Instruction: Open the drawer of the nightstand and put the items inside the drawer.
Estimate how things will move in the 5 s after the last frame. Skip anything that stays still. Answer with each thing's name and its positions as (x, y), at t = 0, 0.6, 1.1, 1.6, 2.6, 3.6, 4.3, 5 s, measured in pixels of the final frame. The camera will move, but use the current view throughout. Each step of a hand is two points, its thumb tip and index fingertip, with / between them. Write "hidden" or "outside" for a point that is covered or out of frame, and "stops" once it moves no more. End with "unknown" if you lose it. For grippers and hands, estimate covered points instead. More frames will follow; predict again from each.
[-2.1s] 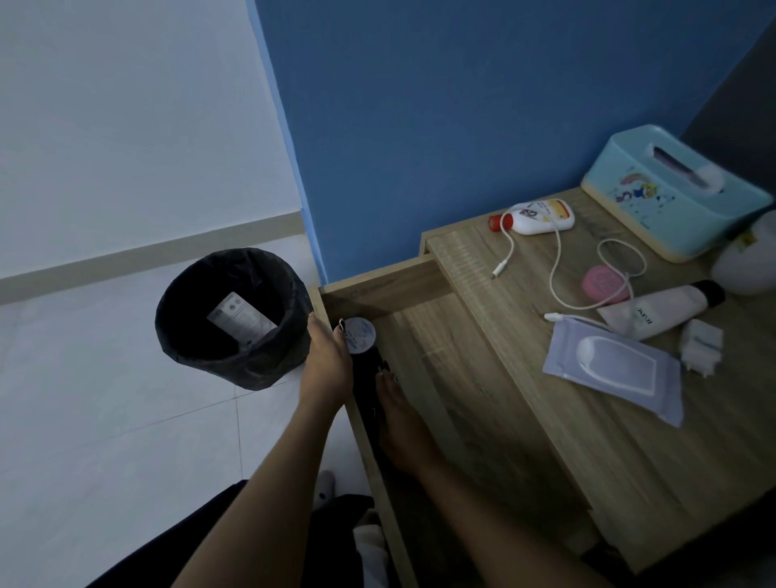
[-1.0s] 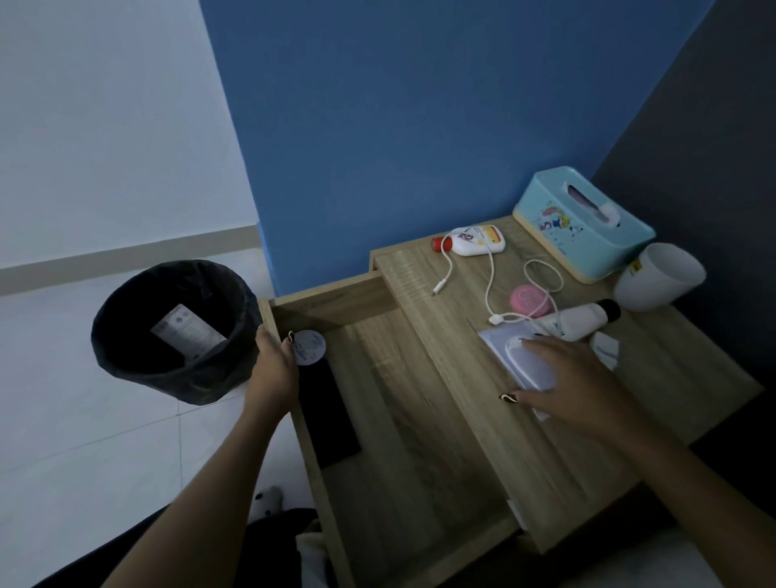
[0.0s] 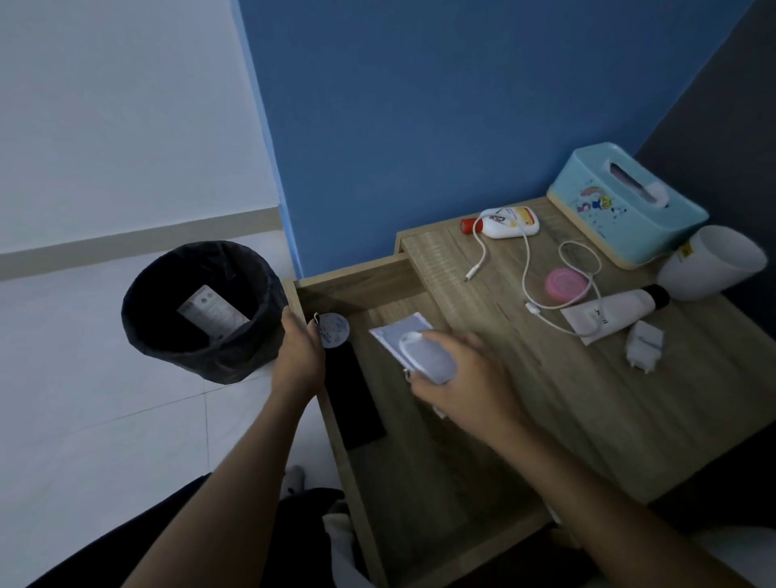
wooden nightstand drawer: (410, 436) (410, 436) (410, 436) (410, 436) (410, 436) (410, 436) (410, 436) (439, 412)
lavender wet wipes pack: (418, 354) (386, 338) (373, 328) (382, 340) stops
round pink container: (565, 285) (565, 285) (565, 285) (565, 285) (559, 266) (389, 387) (402, 387) (402, 387)
left hand: (315, 320)/(291, 307) (315, 319)/(293, 302) (315, 318)/(295, 303) (317, 319)/(296, 308) (316, 319)/(293, 307) (314, 320)/(294, 305) (316, 318)/(298, 305) (334, 313)/(316, 309)
right hand: (411, 375)/(424, 329) (371, 357)/(385, 332) (364, 349)/(371, 326) (455, 262)/(450, 261) (539, 269)/(565, 248) (387, 398)/(388, 388) (478, 331)/(485, 303) (479, 330)/(489, 309)

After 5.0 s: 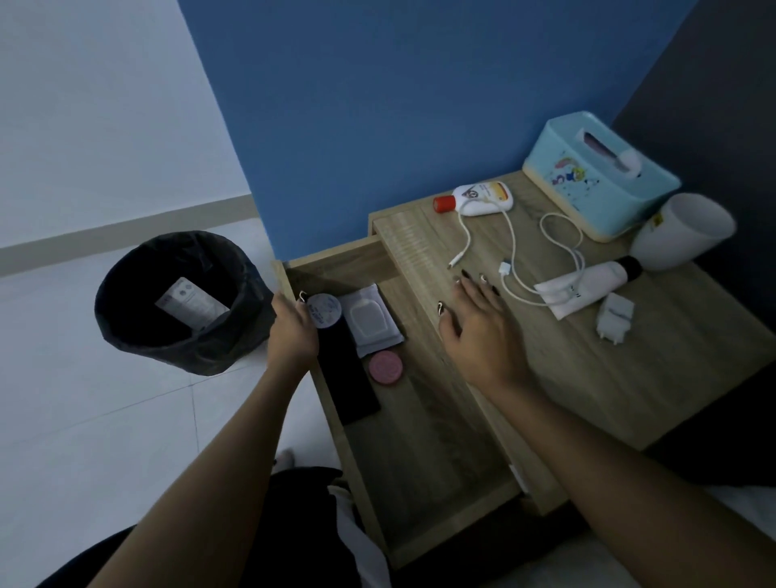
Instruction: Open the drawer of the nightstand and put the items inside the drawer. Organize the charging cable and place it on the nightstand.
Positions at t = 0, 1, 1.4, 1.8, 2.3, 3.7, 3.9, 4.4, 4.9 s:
wooden nightstand drawer: (395, 394) (517, 349) (545, 349) (449, 481) stops
white charging cable: (514, 257) (514, 257) (514, 257) (514, 257) (514, 257) outside outside outside hidden
left hand: (302, 300)/(286, 298) (409, 244)/(380, 259) (414, 252)/(387, 256) (412, 253)/(384, 255) (419, 249)/(387, 250) unknown
right hand: (448, 310)/(458, 288) (456, 310)/(460, 285) (456, 311)/(458, 285) (457, 311)/(458, 285) (492, 307)/(498, 284) unknown

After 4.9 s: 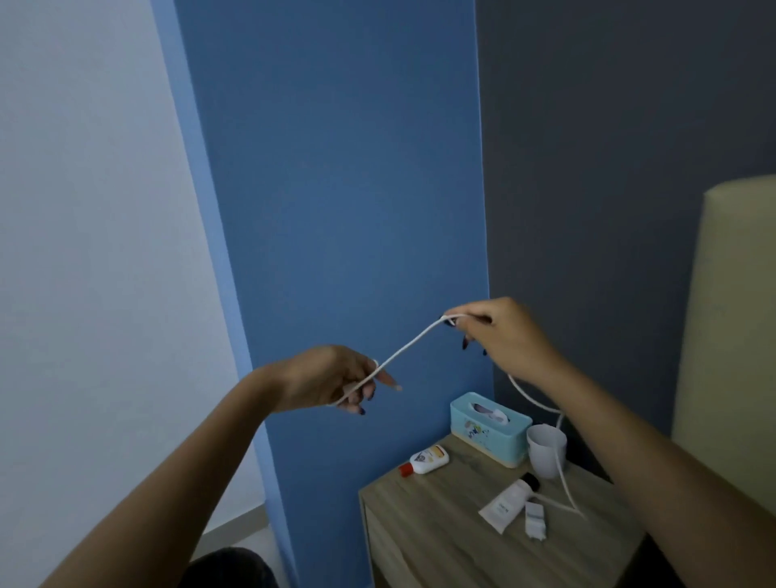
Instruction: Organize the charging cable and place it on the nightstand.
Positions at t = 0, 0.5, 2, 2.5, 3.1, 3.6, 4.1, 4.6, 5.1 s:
white charging cable: (418, 337) (375, 311) (332, 285) (381, 318) (330, 284) (389, 347) (360, 338) (362, 335) (369, 327)
left hand: (362, 373)/(394, 390) (372, 260)/(386, 259) (332, 268)/(343, 285) (369, 323)/(366, 351) (333, 267)/(350, 281) (392, 320)/(360, 363) (349, 297)/(351, 332) (345, 296)/(345, 329) (344, 291)/(350, 319)
right hand: (456, 315)/(439, 318) (380, 339)/(366, 349) (351, 336)/(348, 356) (416, 299)/(405, 297) (341, 363)/(346, 385) (408, 304)/(403, 321) (386, 350)/(371, 368) (402, 330)/(389, 327) (394, 340)/(398, 337)

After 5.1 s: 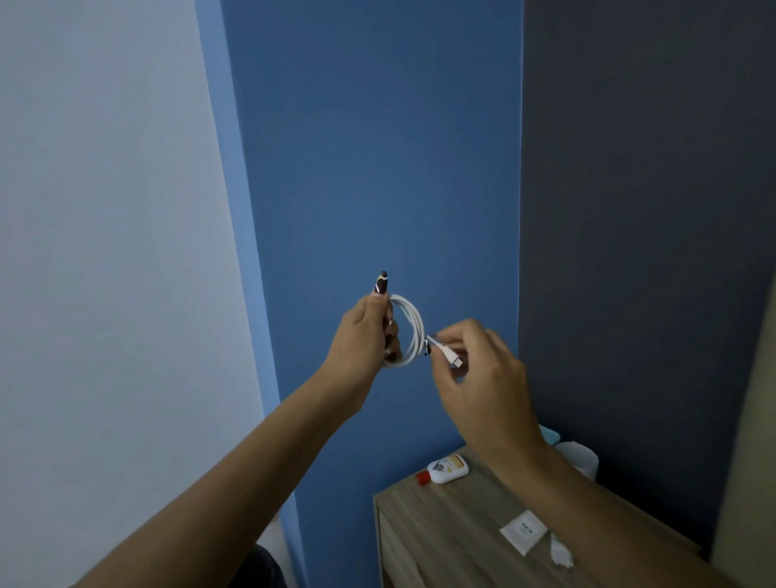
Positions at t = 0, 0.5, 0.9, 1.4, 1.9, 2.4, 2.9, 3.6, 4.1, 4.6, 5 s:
white charging cable: (404, 330) (404, 316) (418, 336) (442, 357) (438, 359) (425, 352) (436, 355) (456, 371) (437, 370) (437, 368) (446, 371)
left hand: (382, 291)/(388, 321) (381, 284)/(393, 314) (396, 296)/(417, 323) (421, 315)/(420, 358) (419, 327)/(420, 363) (400, 316)/(399, 351) (414, 320)/(420, 354) (434, 329)/(434, 367) (412, 330)/(408, 370) (414, 326)/(417, 367) (413, 313)/(429, 348)
right hand: (434, 347)/(439, 344) (424, 338)/(412, 321) (423, 341)/(450, 321) (439, 354)/(444, 362) (447, 367)/(434, 383) (477, 358)/(457, 356) (448, 370)/(457, 355) (455, 379)/(438, 377) (470, 383)/(463, 403) (429, 410)/(450, 312) (433, 406)/(443, 326)

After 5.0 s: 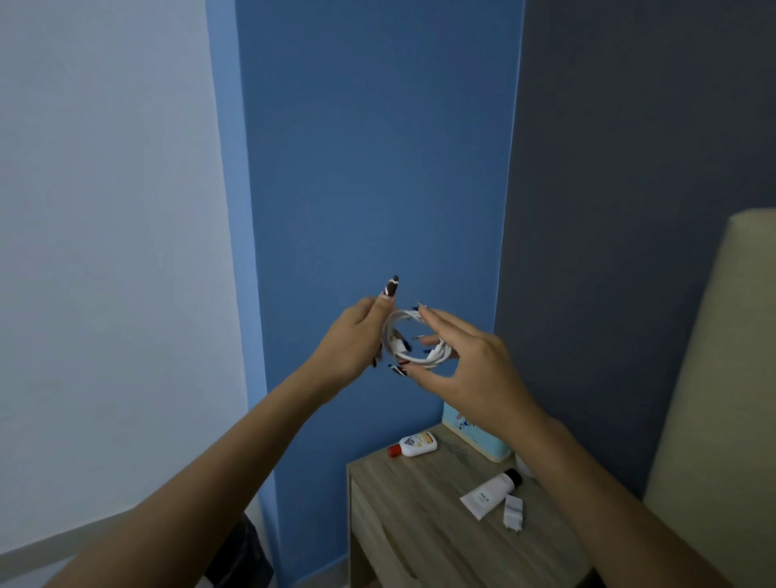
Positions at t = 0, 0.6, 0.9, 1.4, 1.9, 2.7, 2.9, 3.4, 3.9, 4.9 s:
white charging cable: (417, 338) (471, 343) (556, 391) (579, 462) (579, 462) (592, 513) (589, 511) stops
white charger plug: (513, 513) (513, 513) (513, 513) (527, 497) (540, 482) (560, 483) (560, 486) stops
left hand: (393, 285)/(405, 319) (393, 326)/(401, 322) (477, 426)/(477, 423) (529, 503)/(515, 477) (546, 488)/(537, 458) (566, 495)/(552, 472) (568, 494)/(553, 475) (560, 497)/(548, 477) (560, 494)/(546, 474) (429, 465)/(423, 465)
right hand: (403, 366)/(418, 299) (457, 354)/(479, 317) (539, 395)/(574, 372) (559, 465)/(597, 443) (562, 464)/(596, 443) (575, 511)/(609, 507) (569, 507)/(610, 503) (572, 511)/(615, 509) (568, 505)/(613, 508) (494, 522)/(510, 500)

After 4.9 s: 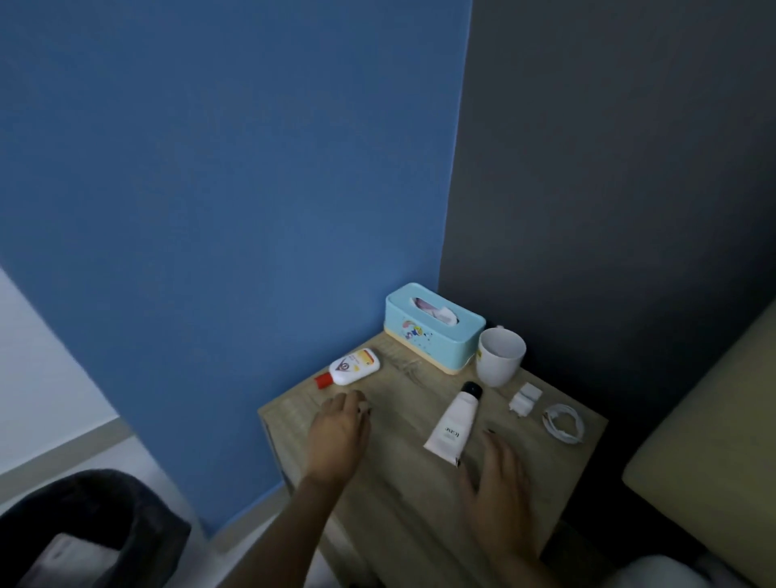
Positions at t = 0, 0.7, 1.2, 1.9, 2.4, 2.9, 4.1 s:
white bottle with red cap: (350, 367) (354, 365) (358, 362) (378, 377) (373, 368) (372, 342) (381, 333)
pale pink tube with black cap: (455, 424) (449, 430) (442, 382) (445, 389) (442, 386) (412, 348) (412, 340)
left hand: (369, 412)/(362, 409) (361, 384)/(335, 358) (352, 376)/(344, 344) (363, 371)/(398, 357) (390, 388)/(342, 345) (388, 363)/(363, 339) (391, 357)/(371, 333)
right hand: (459, 465)/(477, 434) (462, 418)/(446, 393) (431, 400)/(447, 385) (428, 419)/(446, 398) (429, 416)/(439, 397) (399, 372)/(416, 369) (402, 369)/(416, 367)

